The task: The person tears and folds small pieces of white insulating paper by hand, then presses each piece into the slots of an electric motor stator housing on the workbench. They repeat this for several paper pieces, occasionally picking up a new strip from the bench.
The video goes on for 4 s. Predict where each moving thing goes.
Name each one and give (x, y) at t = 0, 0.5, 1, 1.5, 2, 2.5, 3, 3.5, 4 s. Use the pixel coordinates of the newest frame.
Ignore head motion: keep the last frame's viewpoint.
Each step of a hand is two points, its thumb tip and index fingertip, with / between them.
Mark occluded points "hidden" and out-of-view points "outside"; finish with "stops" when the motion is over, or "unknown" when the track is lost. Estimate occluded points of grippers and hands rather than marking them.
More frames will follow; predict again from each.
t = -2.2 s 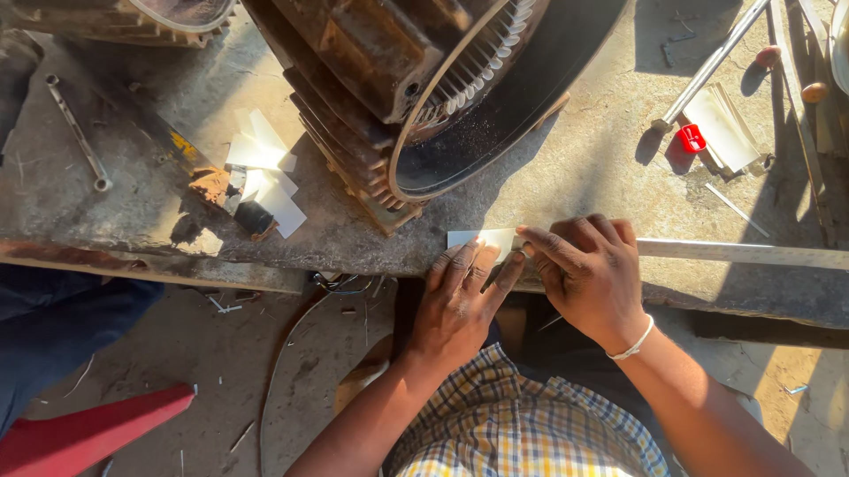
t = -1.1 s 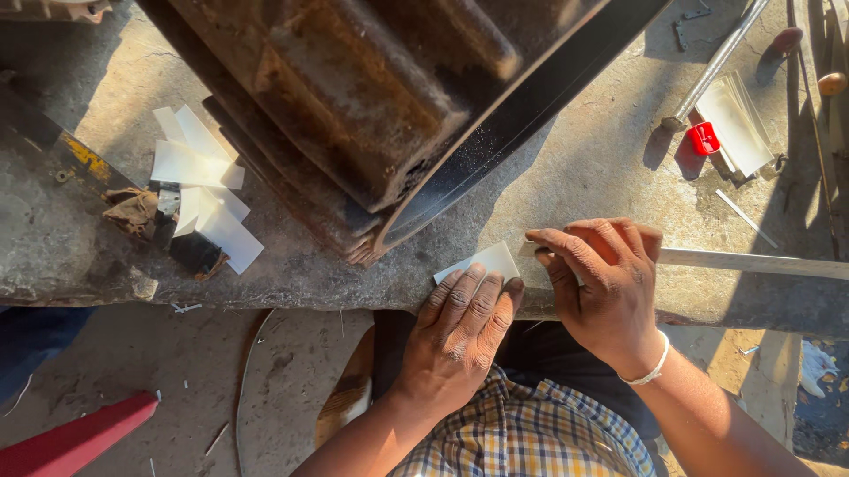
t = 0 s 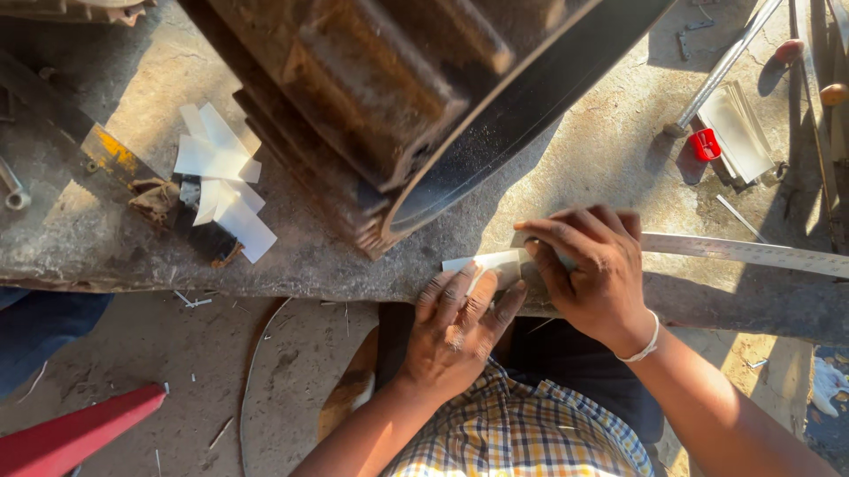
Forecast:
long steel ruler: (696, 248) (692, 259) (721, 273) (655, 264) stops
small white insulating paper piece: (482, 269) (473, 262) (463, 272) (477, 334) (497, 333) (490, 317) hidden hidden hidden
left hand: (497, 313)/(519, 284) (484, 307)/(495, 267) (481, 300)/(485, 279) (466, 334)/(459, 331) (476, 343)/(469, 297) (460, 327)/(453, 279) (475, 306)/(469, 278) stops
right hand: (532, 243)/(520, 224) (526, 260)/(516, 239) (527, 270)/(515, 246) (496, 345)/(491, 324) (481, 381)/(477, 331) (471, 347)/(472, 306) (462, 116)/(468, 111) (460, 105)/(469, 104) (435, 114)/(458, 103)

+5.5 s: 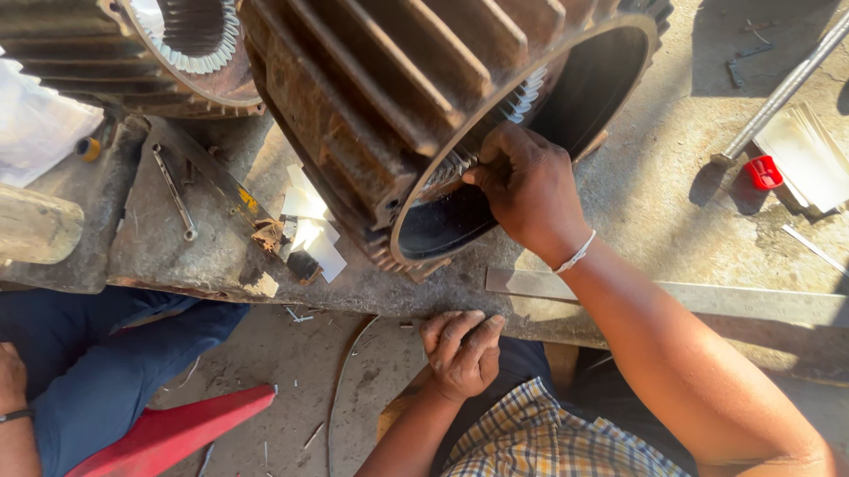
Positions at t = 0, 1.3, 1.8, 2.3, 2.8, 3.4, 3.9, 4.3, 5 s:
small white insulating paper piece: (807, 159) (826, 154) outside (572, 414) (568, 415) (567, 416) (567, 423) (570, 412) (559, 401)
left hand: (496, 337)/(500, 319) (502, 317)/(506, 299) (512, 341)/(516, 336) (568, 387)/(567, 365) (562, 396)/(562, 380) (560, 393)/(556, 380) (563, 397)/(561, 388) (566, 396)/(557, 381) (552, 382)/(559, 375)
right hand: (469, 176)/(492, 156) (778, 147)/(827, 103) outside (582, 383)/(579, 378) (590, 386)/(582, 362) (578, 394)/(575, 374) (582, 393)/(580, 385) (581, 386)/(579, 380) (579, 386)/(572, 388)

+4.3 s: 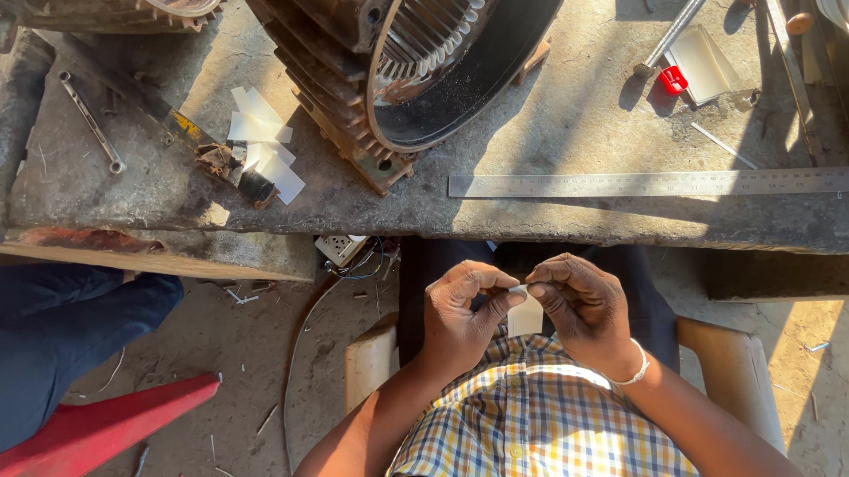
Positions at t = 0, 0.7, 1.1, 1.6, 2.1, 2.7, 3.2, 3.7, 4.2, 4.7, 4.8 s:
small white insulating paper piece: (525, 311) (515, 309) (520, 304) (546, 275) (529, 263) (534, 271) (538, 277) (543, 285) (536, 329) (534, 318) (526, 308)
left hand: (522, 295)/(513, 283) (508, 291)/(513, 286) (519, 296)/(526, 293) (545, 261)/(548, 256) (535, 242)/(536, 237) (546, 260)/(550, 235) (539, 250)/(542, 239) (545, 270)/(548, 257) (533, 305)/(531, 293) stops
right hand: (534, 290)/(532, 284) (532, 291)/(526, 297) (546, 289)/(543, 291) (573, 197)/(564, 195) (528, 225)/(520, 213) (568, 228)/(566, 212) (560, 222)/(555, 206) (544, 237)/(539, 221) (552, 298)/(551, 291) (547, 296)/(547, 290) (544, 297)/(541, 291)

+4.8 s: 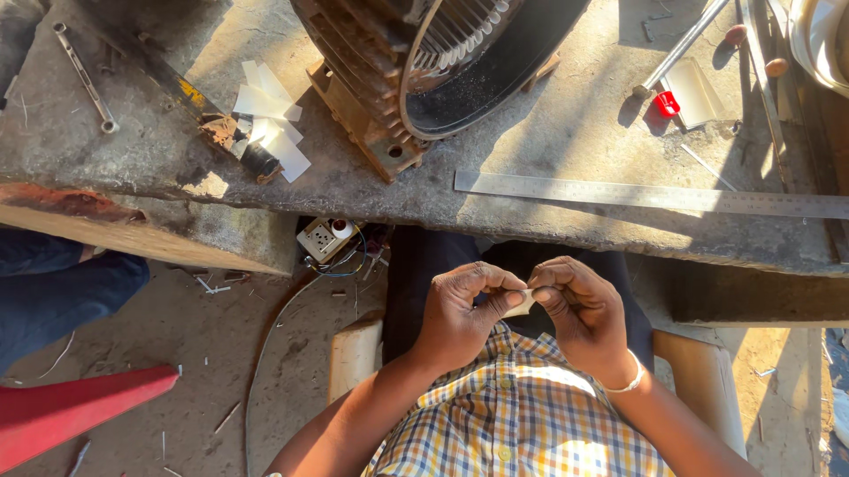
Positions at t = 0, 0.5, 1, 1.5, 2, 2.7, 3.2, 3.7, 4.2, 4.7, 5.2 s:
long steel ruler: (657, 196) (657, 196) (657, 196) (657, 196) (652, 201) (645, 197) (624, 175) (639, 181) (653, 207) (666, 192) (649, 189)
small white insulating paper piece: (519, 303) (517, 318) (519, 321) (452, 241) (425, 214) (449, 210) (456, 221) (448, 206) (451, 204) (461, 203) (463, 202)
left hand: (522, 296)/(521, 286) (520, 301)/(522, 297) (528, 310)/(526, 307) (458, 262)/(463, 258) (447, 233)/(453, 222) (470, 251)/(482, 221) (471, 256)/(489, 228) (467, 243)/(474, 213) (468, 242)/(461, 204) (453, 242)/(471, 220) (500, 258)/(491, 208)
right hand: (536, 294)/(534, 288) (541, 290)/(534, 289) (549, 307)/(542, 303) (509, 237)/(516, 210) (504, 200)/(499, 164) (499, 210)/(483, 187) (493, 199)/(480, 180) (494, 196)/(478, 176) (497, 221)/(481, 201) (522, 186)/(508, 169) (510, 203)/(490, 179)

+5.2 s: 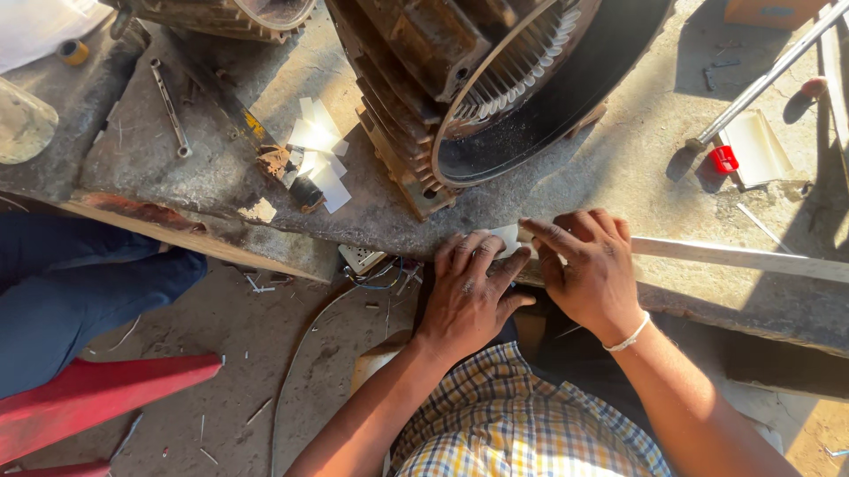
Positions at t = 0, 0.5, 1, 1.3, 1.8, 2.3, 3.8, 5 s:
long steel ruler: (692, 252) (670, 231) (670, 225) (660, 240) (673, 249) (670, 236) (676, 240) (676, 240)
small white insulating paper piece: (496, 241) (490, 254) (483, 243) (487, 242) (489, 238) (491, 272) (497, 288) (489, 133)
left hand: (529, 301)/(523, 250) (503, 283)/(523, 263) (497, 282)/(521, 260) (495, 278)/(499, 254) (498, 276)/(501, 249) (503, 288)/(512, 265) (472, 303)/(466, 266) (500, 298)/(494, 263)
right hand: (543, 247)/(524, 222) (531, 239)/(519, 218) (532, 235)/(517, 214) (534, 263)/(517, 233) (537, 260)/(520, 234) (536, 210)/(524, 181) (475, 304)/(483, 266) (484, 115)/(494, 120)

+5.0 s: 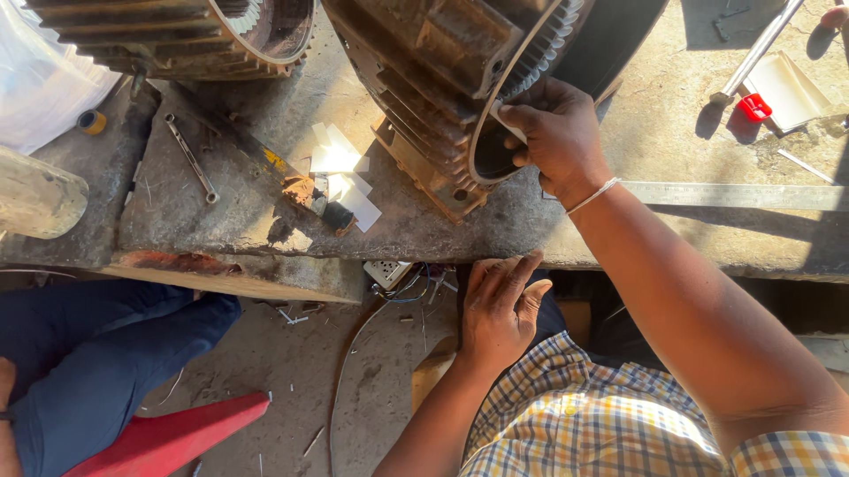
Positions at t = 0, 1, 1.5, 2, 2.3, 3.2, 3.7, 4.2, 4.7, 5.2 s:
small white insulating paper piece: (509, 123) (513, 121) (498, 113) (492, 112) (494, 108) hidden hidden hidden hidden hidden
small white insulating paper piece: (789, 93) (789, 93) (789, 93) (789, 93) (789, 93) (797, 86) (745, 193) (582, 333) (580, 340) (584, 340)
left hand: (548, 284)/(538, 250) (541, 278)/(536, 257) (540, 283)/(540, 267) (548, 295)/(537, 275) (549, 292)/(537, 272) (549, 281)/(548, 256) (577, 298)/(574, 273) (576, 305)/(570, 289) (573, 314)/(569, 301) (577, 321)/(569, 306)
right hand: (502, 107)/(512, 110) (494, 123)/(506, 121) (506, 124)/(509, 111) (497, 115)/(511, 100) (499, 122)/(506, 107) (766, 77)/(800, 42) (744, 178)/(742, 161) (593, 307)/(590, 302) (589, 318)/(585, 303) (590, 316)/(585, 306)

